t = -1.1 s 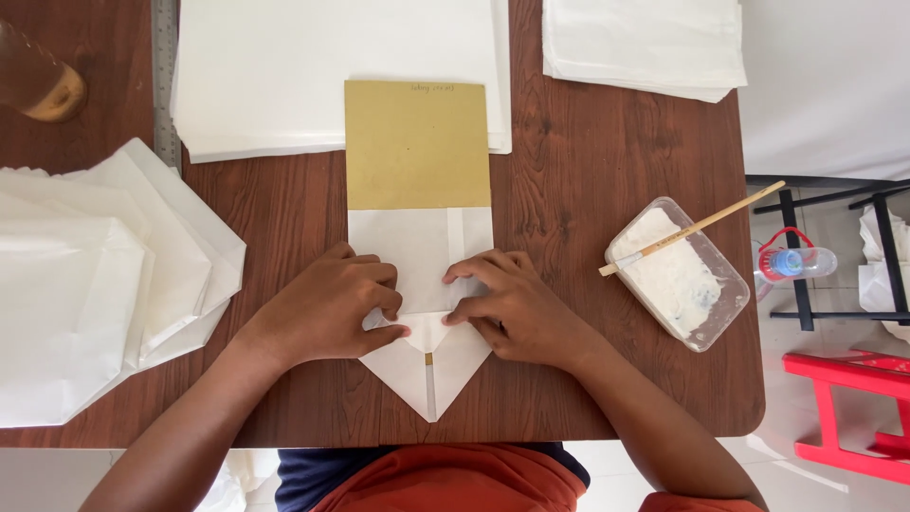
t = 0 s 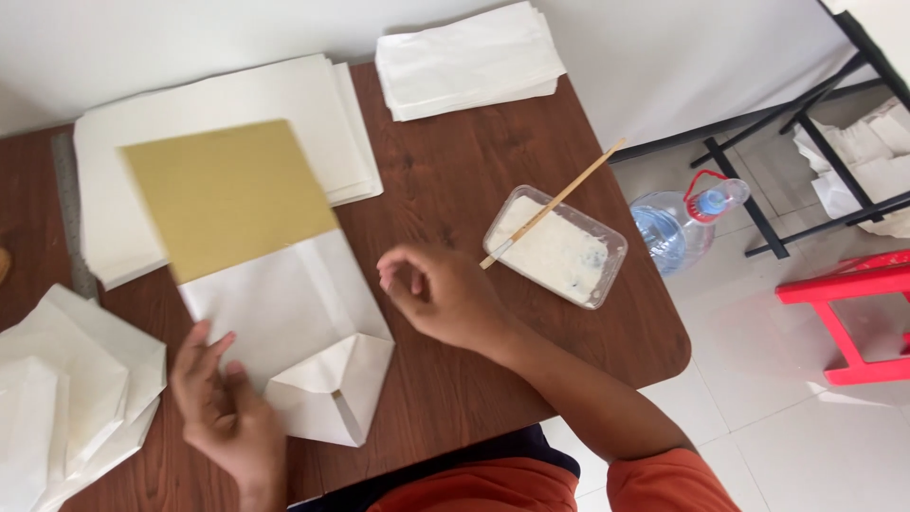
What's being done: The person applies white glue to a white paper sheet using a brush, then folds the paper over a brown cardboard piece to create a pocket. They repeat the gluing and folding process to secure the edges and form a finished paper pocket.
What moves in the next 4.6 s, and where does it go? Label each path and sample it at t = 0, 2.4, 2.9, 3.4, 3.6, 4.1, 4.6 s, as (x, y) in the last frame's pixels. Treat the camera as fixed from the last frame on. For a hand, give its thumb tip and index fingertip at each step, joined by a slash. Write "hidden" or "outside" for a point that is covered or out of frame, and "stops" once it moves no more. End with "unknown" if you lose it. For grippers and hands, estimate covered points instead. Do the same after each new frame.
white paper pocket: (291, 334) (283, 287) (283, 287) (283, 287) (283, 287) (291, 287) (306, 277)
brown cardboard template: (230, 199) (229, 180) (229, 180) (229, 180) (229, 180) (211, 183) (210, 182)
wooden glue brush: (555, 203) (669, 183) (676, 188) (678, 182) (679, 215) (513, 402) (387, 372)
right hand: (390, 280)/(387, 274) (690, 172)/(671, 181) (705, 178)/(682, 181) (728, 177)/(704, 177) (712, 211)/(714, 213) (557, 394)/(536, 390) (408, 382)/(414, 370)

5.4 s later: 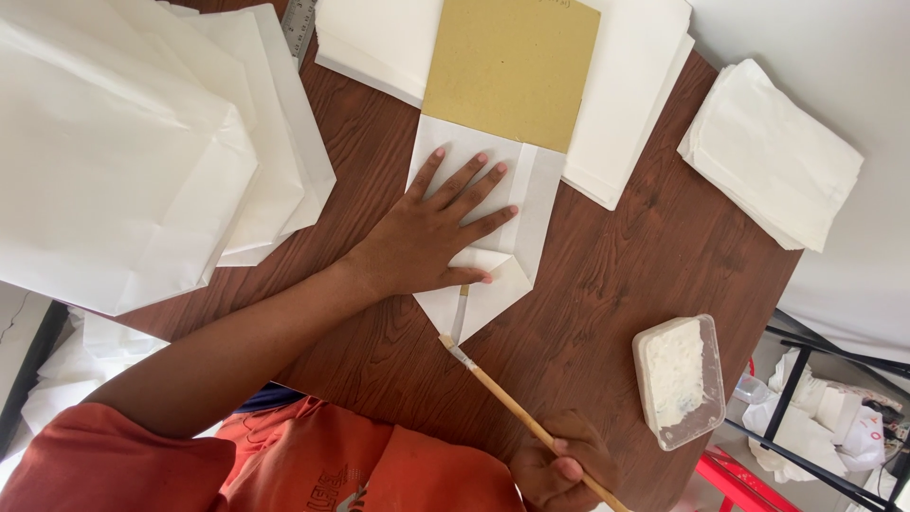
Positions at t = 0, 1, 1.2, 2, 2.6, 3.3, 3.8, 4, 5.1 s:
white paper pocket: (483, 225) (477, 228) (478, 229) (474, 228) (473, 229) (472, 229) (472, 225) (470, 223) (464, 296)
brown cardboard template: (509, 68) (509, 68) (509, 68) (509, 68) (509, 68) (509, 68) (509, 68) (509, 68) (515, 176)
wooden glue brush: (537, 430) (549, 423) (542, 441) (528, 433) (533, 444) (542, 455) (588, 454) (574, 459) (689, 348)
left hand: (495, 279)/(516, 208) (495, 279)/(518, 209) (497, 279)/(518, 209) (499, 264)/(522, 208) (499, 271)/(523, 208) (498, 272)/(524, 209) (496, 280)/(522, 212) (495, 281)/(514, 218) (438, 425)/(464, 374)
right hand: (575, 462)/(563, 451) (584, 480)/(578, 459) (581, 485)/(572, 466) (551, 459)/(539, 442) (574, 501)/(560, 475) (565, 477)/(546, 460) (591, 463)/(584, 439) (581, 473)/(569, 458) (725, 341)/(715, 361)

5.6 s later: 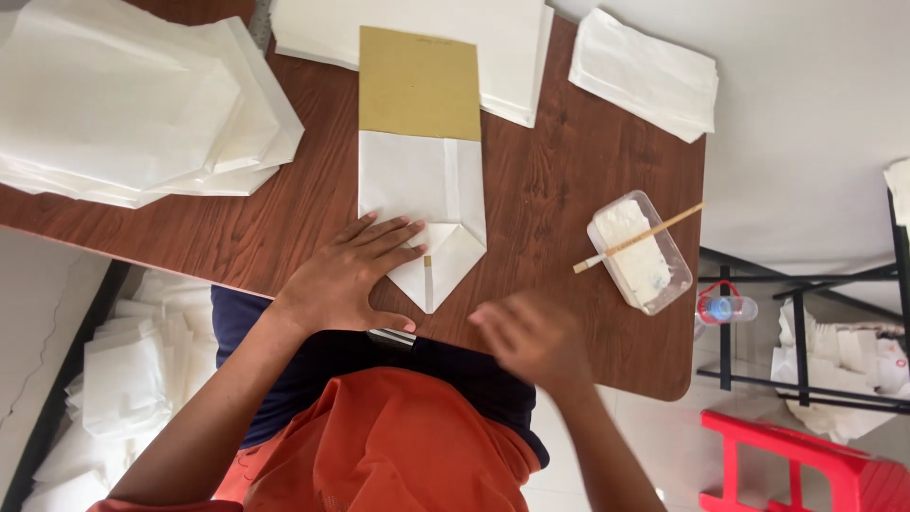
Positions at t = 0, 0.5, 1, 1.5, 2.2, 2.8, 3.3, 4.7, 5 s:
white paper pocket: (422, 210) (419, 205) stops
brown cardboard template: (419, 84) (407, 74) (411, 61) (425, 69) stops
left hand: (418, 333)/(422, 255) (410, 327)/(417, 249) (390, 261)/(392, 266) (394, 265)/(396, 262) (396, 258)/(392, 259) (401, 246)/(397, 253) (403, 238)/(394, 249) (414, 250)/(397, 226) (413, 245)/(401, 222)
right hand: (483, 309)/(488, 310) (437, 312)/(435, 306) (445, 292)/(444, 291) (445, 279)/(441, 272) (442, 275)/(446, 266) (442, 268)/(442, 270) (440, 259)/(446, 263) (436, 256)/(453, 240) (437, 253)/(456, 238)

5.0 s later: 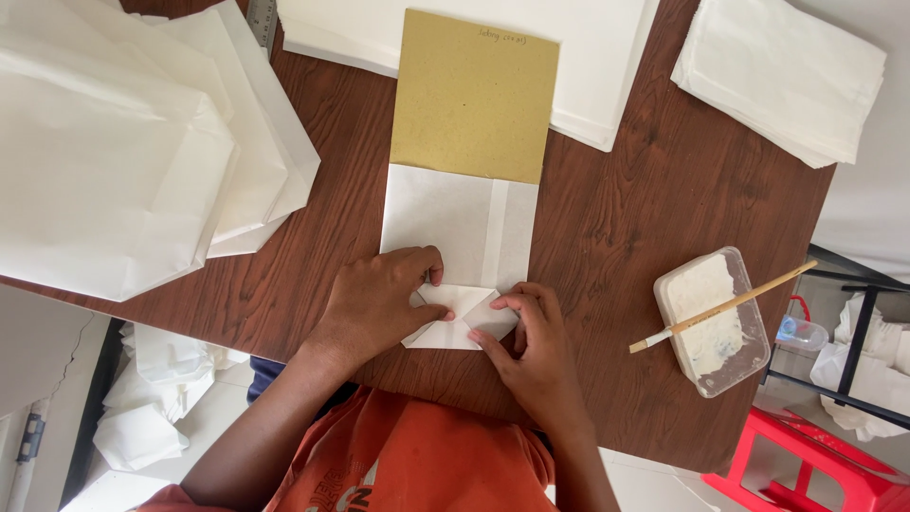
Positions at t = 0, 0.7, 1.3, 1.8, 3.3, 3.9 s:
white paper pocket: (458, 257) (460, 260) (460, 273) (463, 277) (436, 316) (757, 309)
brown cardboard template: (473, 97) (476, 101) (480, 112) (484, 118) (258, 225) (192, 221)
left hand: (444, 315)/(433, 288) (431, 349)/(439, 284) (430, 369)/(436, 356) (424, 372)/(436, 359) (254, 294)/(240, 265) (174, 280)/(162, 287)
right hand: (471, 330)/(495, 313) (453, 322)/(481, 287) (472, 363)/(485, 370) (493, 338)/(543, 309) (496, 406)/(511, 434) (705, 434)/(703, 386)

